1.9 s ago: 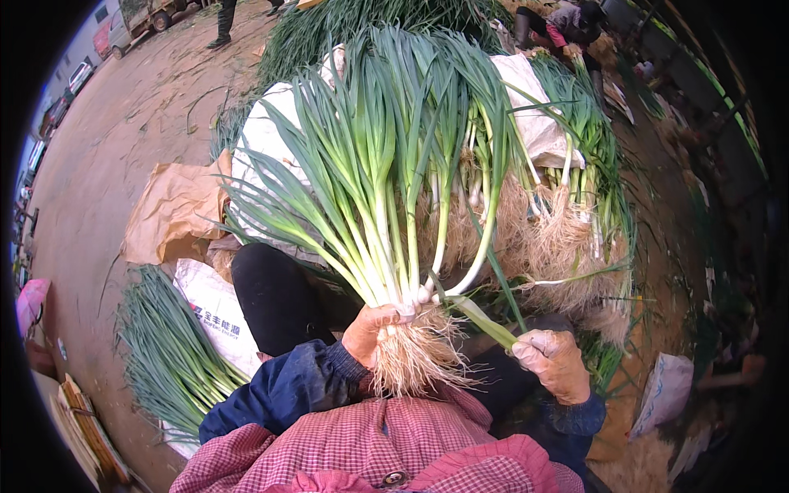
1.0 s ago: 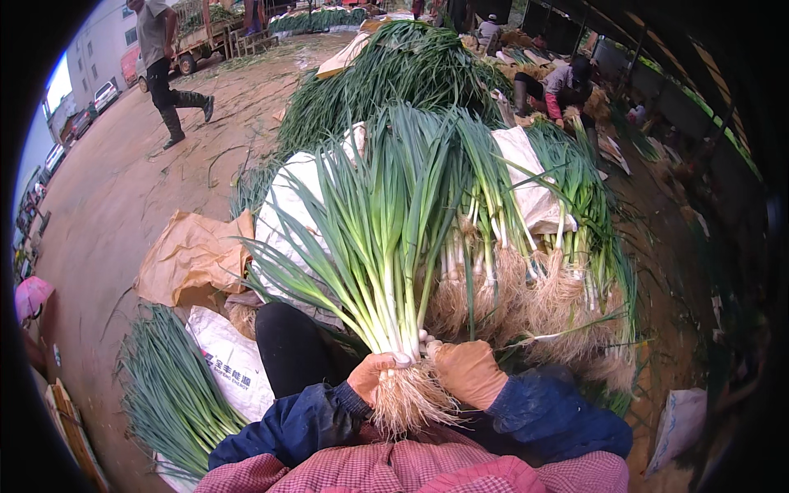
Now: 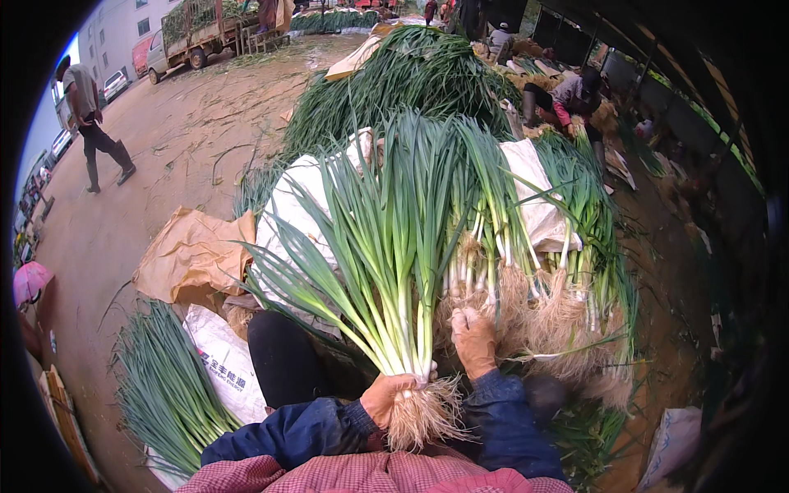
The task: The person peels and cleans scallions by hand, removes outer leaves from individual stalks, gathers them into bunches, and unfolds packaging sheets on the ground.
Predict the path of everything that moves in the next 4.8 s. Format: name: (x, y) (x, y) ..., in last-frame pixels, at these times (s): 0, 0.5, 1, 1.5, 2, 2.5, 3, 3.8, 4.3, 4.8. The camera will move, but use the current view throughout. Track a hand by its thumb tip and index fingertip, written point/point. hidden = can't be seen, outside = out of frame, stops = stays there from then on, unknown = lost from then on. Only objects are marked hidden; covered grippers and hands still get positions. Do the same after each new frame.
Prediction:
bunch of scallions: (388, 302) (387, 304) (387, 297) (384, 300) (384, 300) (388, 305) (394, 303) (370, 306) (356, 284) (382, 293)
single scallion: hidden (449, 261) (461, 267) (440, 276) (445, 273) (434, 294) (460, 302) (421, 291) hidden hidden
left hand: (420, 383)/(431, 367) (427, 382)/(436, 369) (412, 373)/(432, 359) (411, 374)/(433, 359) (420, 382)/(438, 367) (428, 387)/(445, 373) (417, 381)/(445, 361) (383, 381)/(410, 364) (357, 366)/(389, 341) (396, 369)/(418, 356)
right hand: (450, 310)/(458, 309) (433, 292)/(444, 294) (458, 308)/(461, 310) (435, 321)/(438, 315) (434, 315)/(444, 320) (443, 305)/(451, 308) (502, 371)/(494, 389) (410, 334)/(413, 336) (452, 361)/(455, 348) (423, 329)/(428, 332)

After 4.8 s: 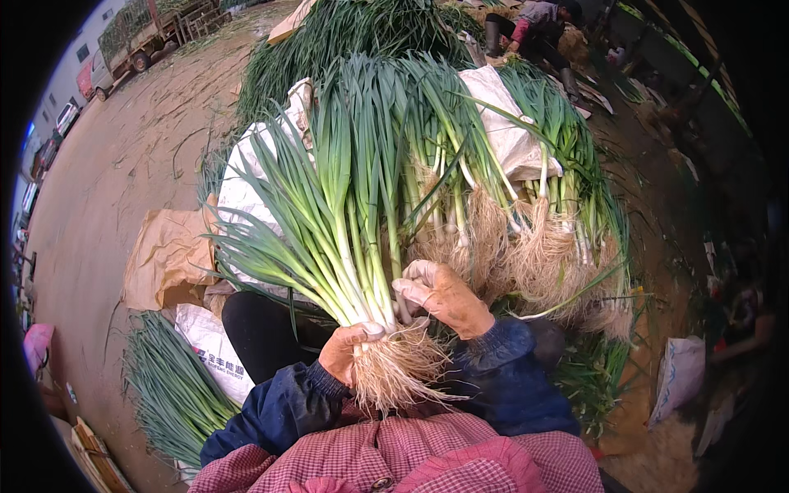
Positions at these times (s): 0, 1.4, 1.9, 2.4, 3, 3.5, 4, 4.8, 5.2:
single scallion: (466, 166) (470, 159) (419, 226) (424, 231) (391, 232) (407, 237) (402, 240) hidden hidden
single scallion: hidden hidden hidden hidden hidden hidden hidden (487, 180) (419, 230)
left hand: (372, 334)/(395, 316) (370, 319)/(398, 303) (379, 319)/(404, 309) (367, 329)/(391, 324) (348, 332)/(369, 318) (370, 337)/(393, 321) (361, 326)/(390, 310) (368, 326)/(399, 305) (369, 333)/(400, 310)
right hand: (396, 285)/(403, 287) (472, 186)/(492, 183) (418, 260)/(410, 261) (439, 227)/(416, 226) (442, 334)/(439, 341) (410, 248)/(413, 247) (465, 305)/(467, 271) (495, 206)/(506, 198) (419, 311)/(422, 284)

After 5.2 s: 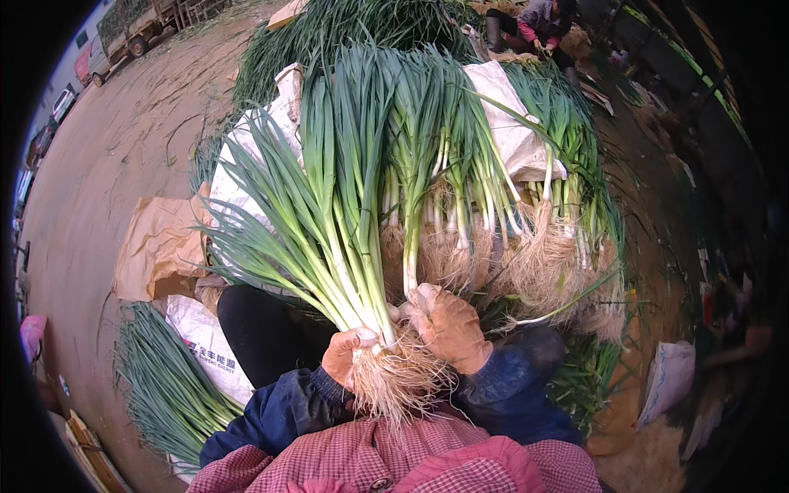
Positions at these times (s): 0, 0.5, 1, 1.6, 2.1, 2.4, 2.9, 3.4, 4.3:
bunch of scallions: (335, 253) (330, 279) (344, 269) (344, 269) (342, 260) (312, 249) (342, 258) (337, 276) (362, 276)
single scallion: (413, 228) (402, 253) (434, 248) (422, 254) (415, 246) hidden hidden hidden hidden
single scallion: hidden hidden hidden hidden hidden (511, 184) (457, 236) (461, 249) (469, 255)
left hand: (360, 340)/(392, 315) (359, 366)/(393, 328) (377, 349)/(408, 326) (372, 361)/(406, 329) (364, 348)/(400, 310) (301, 365)/(341, 316) (380, 344)/(406, 316) (369, 361)/(400, 331) (393, 349)/(426, 323)
right hand: (412, 314)/(415, 286) (399, 235)/(402, 230) (488, 295)/(466, 286) (405, 233)/(409, 232) (589, 356)/(594, 348) (533, 227)/(535, 218) (458, 306)/(458, 298) (428, 314)/(436, 318) (462, 312)/(448, 304)

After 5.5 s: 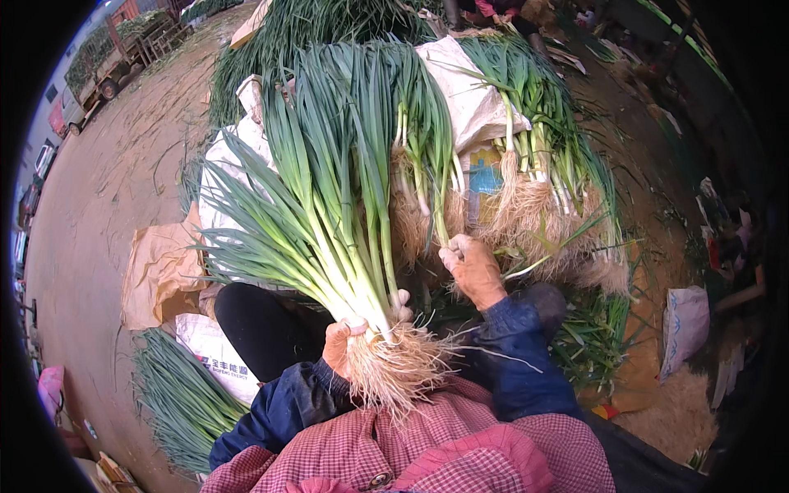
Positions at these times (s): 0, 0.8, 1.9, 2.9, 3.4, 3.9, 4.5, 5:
bunch of scallions: (335, 246) (325, 248) (316, 241) (309, 238) (337, 241) (318, 243) (326, 248) (333, 245)
single scallion: (440, 210) (437, 221) (460, 190) (432, 167) (446, 231) (630, 277) hidden hidden
single scallion: hidden hidden hidden (419, 175) (422, 234) (399, 221) (405, 214) (405, 211)
left hand: (359, 332)/(396, 295) (354, 333)/(395, 296) (351, 310)/(377, 277) (354, 323)/(384, 286) (375, 316)/(397, 293) (345, 322)/(379, 292) (355, 331)/(386, 302) (374, 322)/(399, 296)
right hand: (443, 253)/(450, 252) (426, 247)/(413, 246) (458, 236)/(448, 231) (417, 199)/(427, 198) (430, 260)/(430, 259) (638, 323)/(643, 315) (392, 234)/(398, 239) (404, 242)/(407, 241)

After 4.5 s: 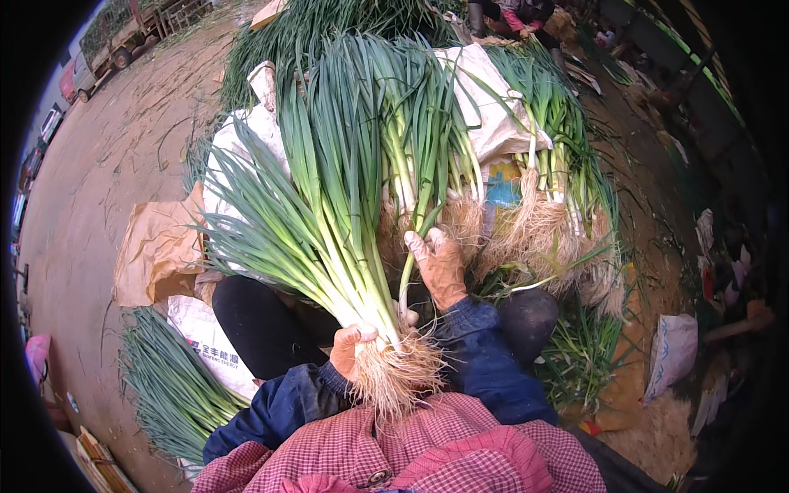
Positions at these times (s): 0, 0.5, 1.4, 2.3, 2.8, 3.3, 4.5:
bunch of scallions: (339, 249) (345, 248) (326, 244) (253, 264) (284, 287) (308, 288) (147, 393)
single scallion: (420, 222) (420, 219) (362, 211) hidden hidden hidden hidden
left hand: (362, 335)/(394, 308) (382, 328)/(407, 303) (336, 325)/(355, 313) (216, 382)/(269, 347) (268, 406)/(285, 374) (269, 428)/(291, 384) outside/(127, 438)
right hand: (404, 240)/(409, 246) (415, 249)/(418, 248) (354, 310)/(367, 253) (443, 157)/(432, 156) (362, 205)/(350, 194) (374, 257)/(381, 270) (89, 315)/(104, 316)

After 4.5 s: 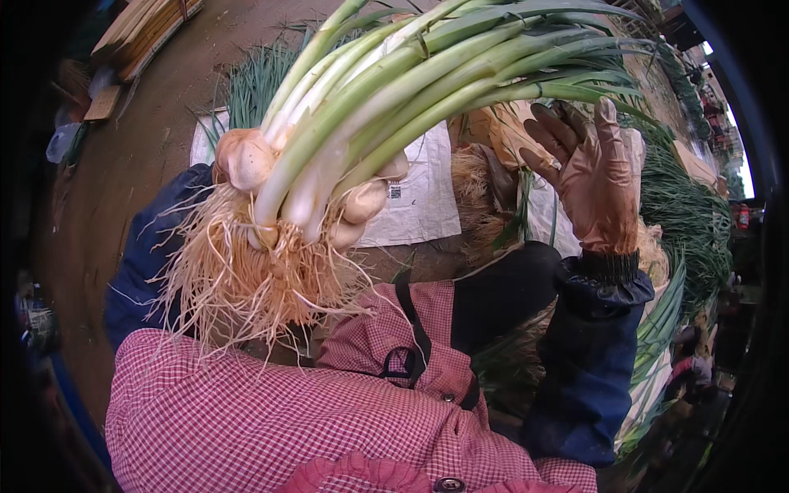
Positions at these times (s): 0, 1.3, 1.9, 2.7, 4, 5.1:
bunch of scallions: (364, 105) (274, 180) (274, 207) (269, 201) (254, 161) (221, 154)
white woven sack with printed lettering: (388, 197) (388, 197) (309, 194) (295, 191) (247, 139) (219, 163)
pile of cleaned scallions: (265, 92) (265, 92) (265, 92) (228, 143) (257, 161) (227, 149)
crumpled brown packaging sheet: (512, 129) (512, 129) (512, 129) (512, 129) (512, 129) (436, 46)
left hand: (214, 185)/(391, 130) (280, 183)/(277, 168) (204, 265)/(196, 283) (176, 240)/(175, 237) (183, 157)/(194, 155) (169, 238)/(168, 243)
right hand: (598, 107)/(549, 96) (432, 177)/(426, 178) (449, 223)/(459, 224) (430, 204)/(432, 203) (629, 254)/(620, 246) (463, 111)/(484, 79)

